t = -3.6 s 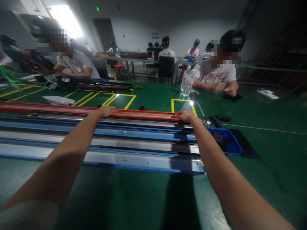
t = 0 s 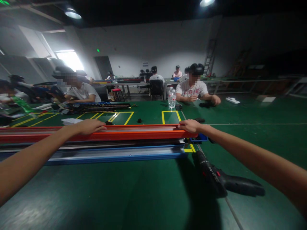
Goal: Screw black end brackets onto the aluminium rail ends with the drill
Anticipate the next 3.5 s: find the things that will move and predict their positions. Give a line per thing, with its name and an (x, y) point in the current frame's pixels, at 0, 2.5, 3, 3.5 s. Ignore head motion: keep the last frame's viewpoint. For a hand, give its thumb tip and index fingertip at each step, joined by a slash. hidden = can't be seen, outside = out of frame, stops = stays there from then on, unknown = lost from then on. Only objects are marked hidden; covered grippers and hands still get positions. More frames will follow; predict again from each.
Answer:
red-edged aluminium rail: (94, 133) (94, 185) (96, 188) (104, 188)
left hand: (107, 128)/(103, 130) (76, 177)/(85, 174) unknown
right hand: (178, 127)/(178, 127) (185, 171)/(188, 175) (184, 175)/(186, 179) (200, 169)/(193, 158)

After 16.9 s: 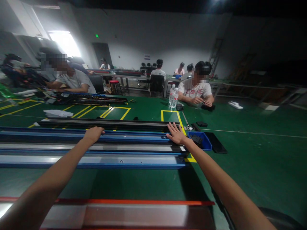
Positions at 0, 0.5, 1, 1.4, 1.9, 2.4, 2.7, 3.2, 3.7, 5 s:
blue-edged aluminium rail: (97, 136) (97, 136) (98, 134) (98, 133) (99, 132) stops
left hand: (106, 135)/(105, 131) (106, 134)/(103, 131) (105, 129)/(103, 125) (105, 127)/(106, 120) (105, 127)/(108, 123) (108, 127)/(109, 126) stops
right hand: (166, 134)/(167, 125) (166, 133)/(166, 124) (165, 132)/(166, 123) (165, 132)/(166, 123) (165, 131)/(166, 123) (166, 129)/(165, 122) (166, 128)/(165, 123) (166, 128)/(164, 124) (165, 129)/(165, 123) (167, 146)/(170, 136)

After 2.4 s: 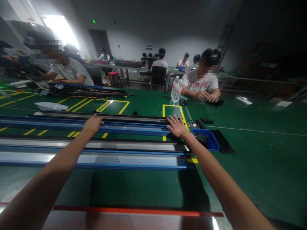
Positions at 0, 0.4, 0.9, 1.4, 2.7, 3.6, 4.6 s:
black-edged aluminium rail: (90, 144) (90, 144) (90, 144) (90, 144) (80, 144) (84, 139) (87, 136)
right hand: (167, 126)/(167, 118) (168, 125)/(167, 119) (168, 125)/(166, 119) (167, 125)/(166, 119) (168, 146)/(172, 133) (167, 141)/(171, 129) (168, 138)/(170, 128)

